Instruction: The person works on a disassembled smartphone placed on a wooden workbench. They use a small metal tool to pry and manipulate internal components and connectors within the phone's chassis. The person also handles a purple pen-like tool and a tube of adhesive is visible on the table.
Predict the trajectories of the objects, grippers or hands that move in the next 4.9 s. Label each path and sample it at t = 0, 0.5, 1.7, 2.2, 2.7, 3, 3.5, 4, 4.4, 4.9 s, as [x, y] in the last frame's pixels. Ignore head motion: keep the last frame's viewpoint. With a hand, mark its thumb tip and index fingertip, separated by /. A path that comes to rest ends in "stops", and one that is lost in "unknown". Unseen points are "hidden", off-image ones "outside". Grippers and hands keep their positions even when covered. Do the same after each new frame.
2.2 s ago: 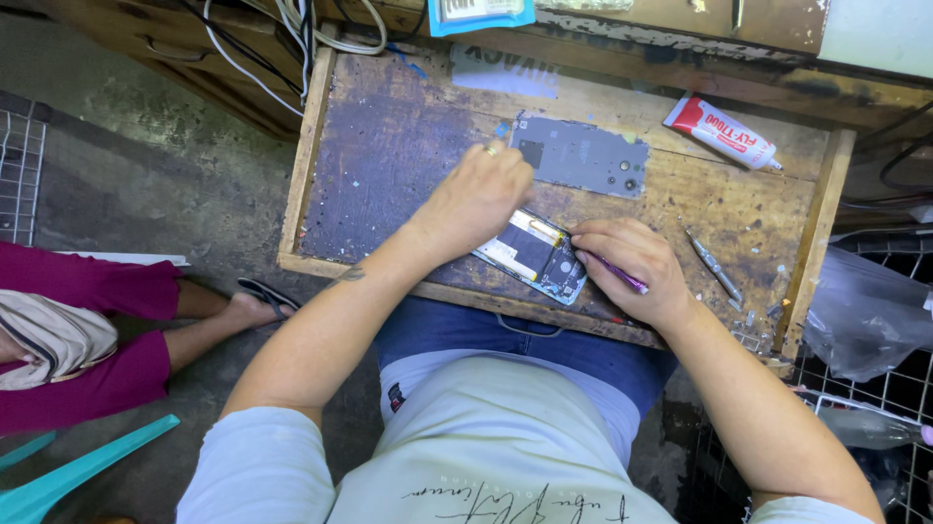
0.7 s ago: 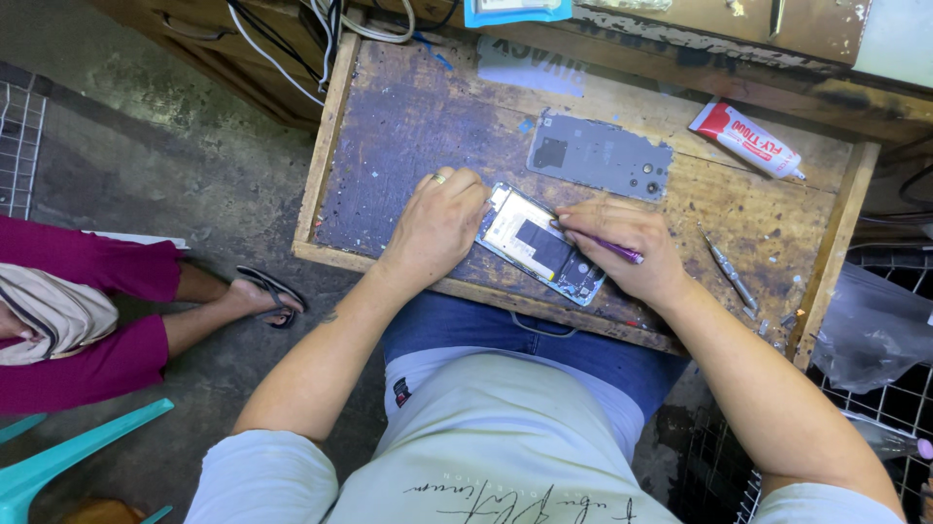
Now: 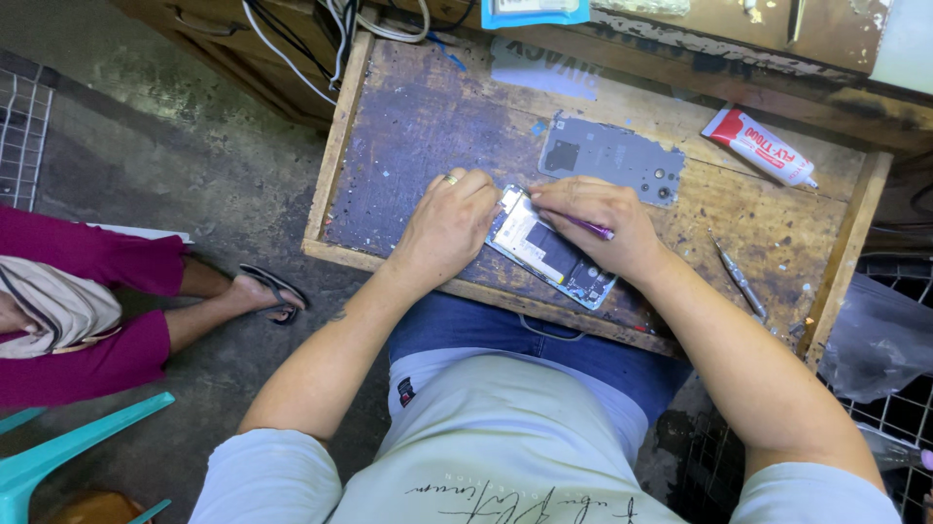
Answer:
purple pen-like craft knife: [579, 223] [643, 239] [631, 233] [626, 240] [626, 243] [628, 242] [621, 241] [608, 232] stops
right hand: [544, 217]/[536, 201] [600, 237]/[591, 218] [591, 233]/[580, 213] [592, 238]/[582, 222] [592, 240]/[582, 223] [592, 238]/[582, 223] [584, 237]/[574, 222] [579, 230]/[569, 215] [573, 227]/[563, 212] [569, 226]/[558, 211]

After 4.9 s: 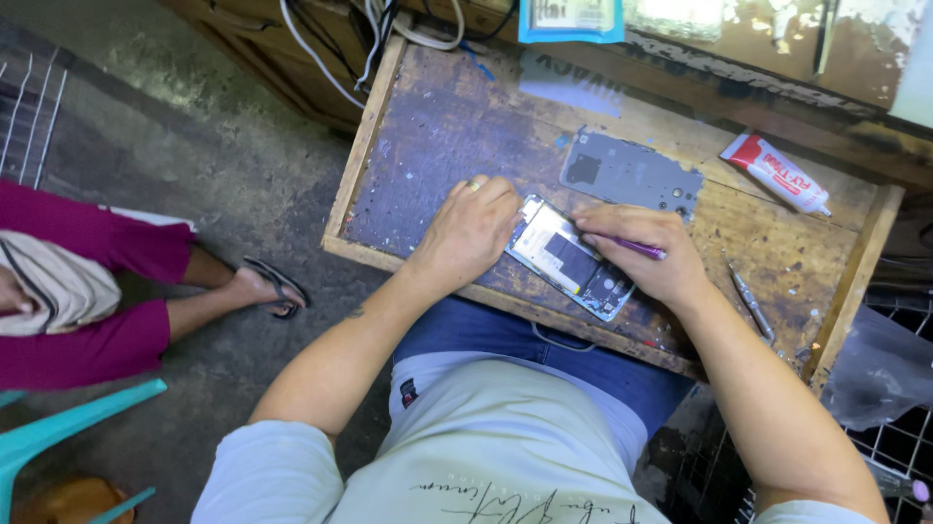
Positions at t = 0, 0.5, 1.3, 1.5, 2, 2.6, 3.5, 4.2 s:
opened smartphone with exposed battery: [571, 258] [572, 257] [572, 254] [576, 254] [597, 252] [597, 252] [589, 248] [587, 244]
purple pen-like craft knife: [627, 243] [623, 243] [609, 229] [668, 236] [688, 289] [803, 301] [638, 245] [620, 229]
left hand: [520, 219]/[514, 213] [520, 219]/[515, 213] [520, 219]/[516, 209] [524, 264]/[541, 189] [581, 279]/[587, 220] [403, 100]/[379, 100] [544, 275]/[549, 203] [539, 271]/[547, 195]
right hand: [588, 234]/[579, 219] [591, 238]/[582, 221] [579, 225]/[570, 210] [622, 231]/[616, 214] [649, 281]/[655, 262] [756, 274]/[774, 263] [607, 238]/[609, 224] [590, 229]/[591, 215]

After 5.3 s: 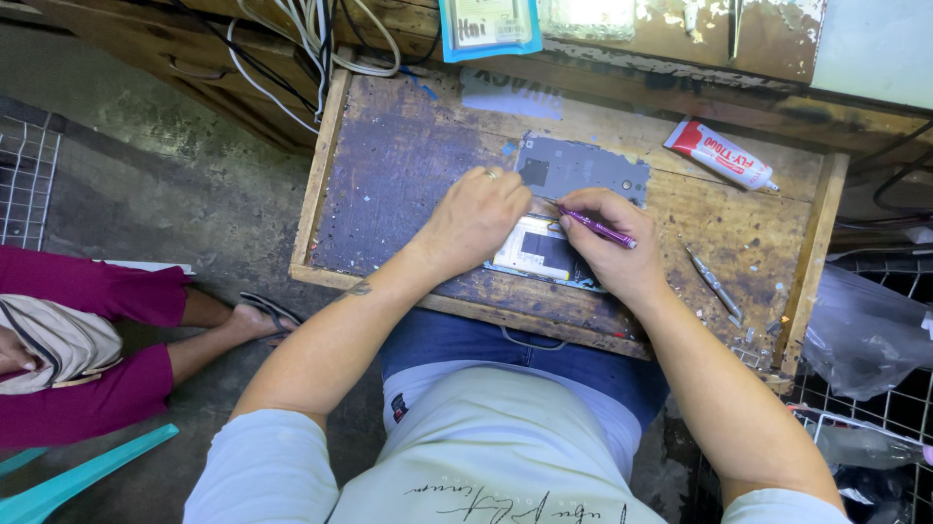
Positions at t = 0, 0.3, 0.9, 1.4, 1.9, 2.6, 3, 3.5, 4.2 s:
purple pen-like craft knife: [595, 226] [593, 240] [598, 233] [599, 229] [579, 233] [576, 229] stops
left hand: [514, 210]/[513, 207] [447, 173]/[430, 179] [514, 231]/[513, 205] [512, 201]/[510, 200] [491, 255]/[480, 208] [495, 269]/[488, 211] stops
right hand: [565, 224]/[566, 209] [564, 235]/[564, 224] [564, 231]/[564, 220] [566, 227]/[567, 214] [551, 232]/[548, 219] [544, 227]/[543, 214] stops

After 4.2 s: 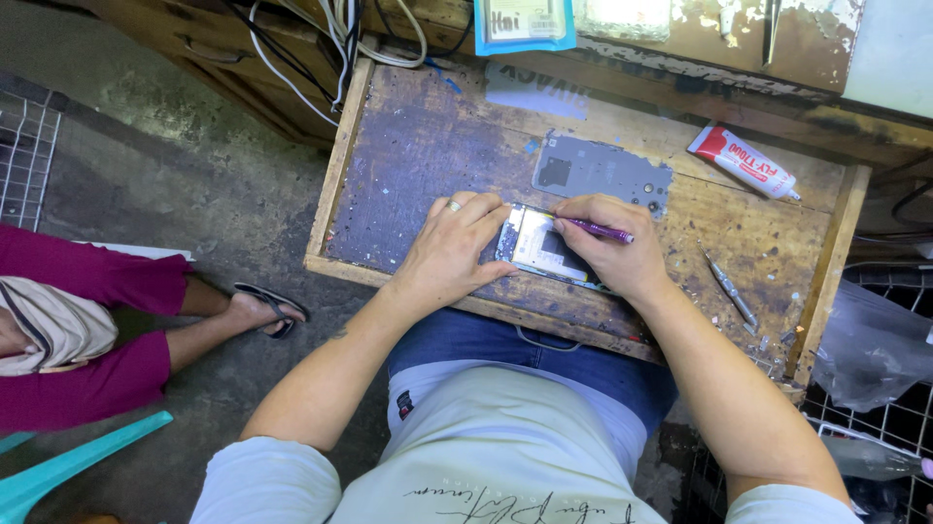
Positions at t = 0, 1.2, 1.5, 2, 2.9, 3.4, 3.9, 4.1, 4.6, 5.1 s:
opened smartphone with exposed battery: [564, 247] [564, 249] [563, 248] [564, 249] [563, 249] [577, 255] [601, 261] stops
purple pen-like craft knife: [595, 229] [591, 235] [598, 235] [600, 237] [597, 237] [630, 233] [629, 250] stops
left hand: [510, 272]/[508, 207] [510, 275]/[508, 210] [512, 275]/[508, 210] [512, 275]/[509, 209] [511, 274]/[509, 209] [523, 279]/[522, 213] [535, 286]/[539, 210] stops
right hand: [559, 223]/[561, 212] [560, 231]/[556, 217] [565, 231]/[560, 218] [566, 232]/[560, 219] [562, 233]/[556, 218] [596, 232]/[594, 211] [597, 246]/[599, 232] stops

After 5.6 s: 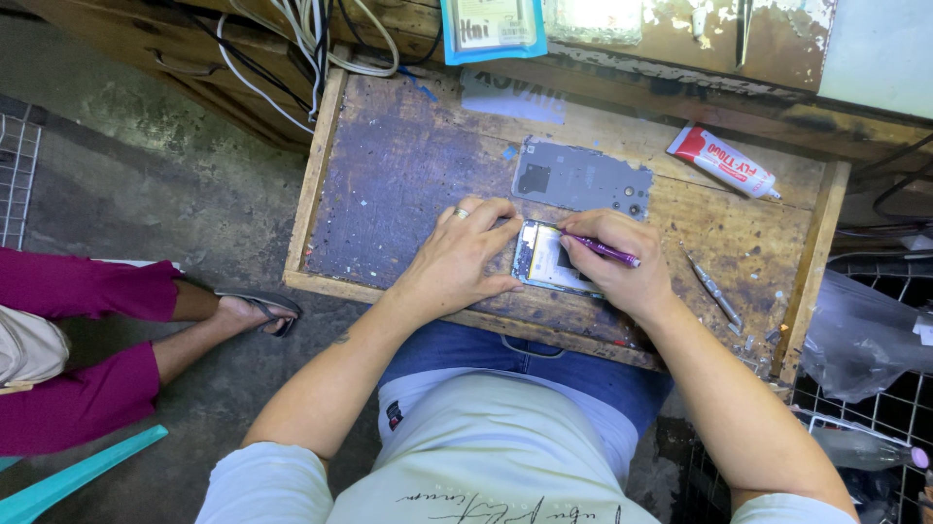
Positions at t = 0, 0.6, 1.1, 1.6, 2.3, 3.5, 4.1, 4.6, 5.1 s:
purple pen-like craft knife: [601, 249] [603, 247] [600, 243] [602, 242] [599, 243] [619, 239] [604, 242] [603, 233] [586, 246]
left hand: [512, 290]/[521, 224] [514, 289]/[520, 221] [513, 289]/[521, 223] [513, 290]/[521, 224] [514, 290]/[522, 224] [535, 222]/[531, 218] [458, 185]/[445, 187] [514, 292]/[510, 214] [511, 293]/[512, 219]
right hand: [565, 241]/[572, 234] [565, 240]/[569, 231] [562, 239]/[568, 231] [563, 238]/[567, 230] [563, 237]/[566, 228] [579, 228]/[580, 218] [567, 235]/[569, 222] [565, 227]/[570, 216] [549, 236]/[556, 229]

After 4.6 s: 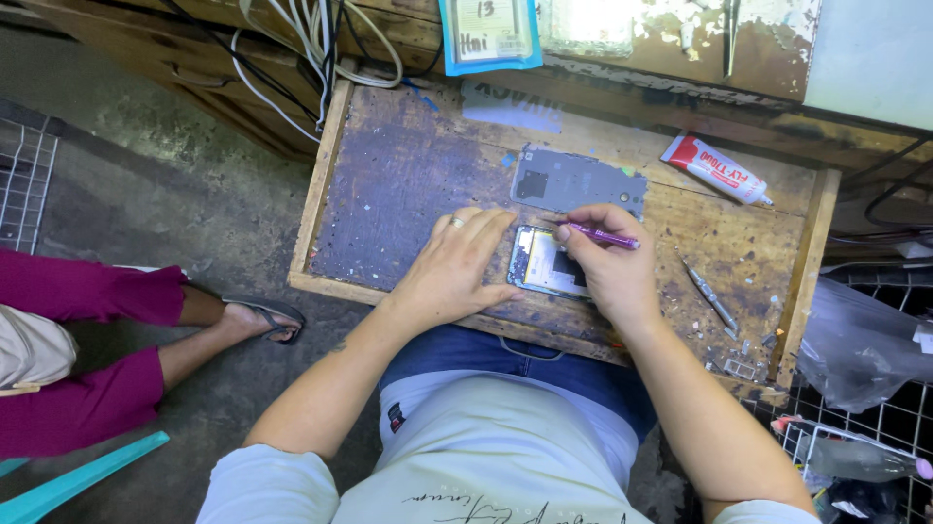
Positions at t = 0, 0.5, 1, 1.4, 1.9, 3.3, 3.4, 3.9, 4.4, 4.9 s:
purple pen-like craft knife: [599, 236] [583, 249] [574, 251] [577, 247] [575, 243] [578, 249] [575, 249] [571, 250] [582, 244] [572, 245]
right hand: [563, 230]/[567, 219] [547, 239]/[554, 233] [542, 244]/[545, 235] [543, 241]/[546, 234] [541, 239]/[542, 232] [546, 242]/[547, 237] [543, 243]/[546, 236] [538, 244]/[542, 236] [545, 238]/[548, 229] [539, 240]/[540, 231]

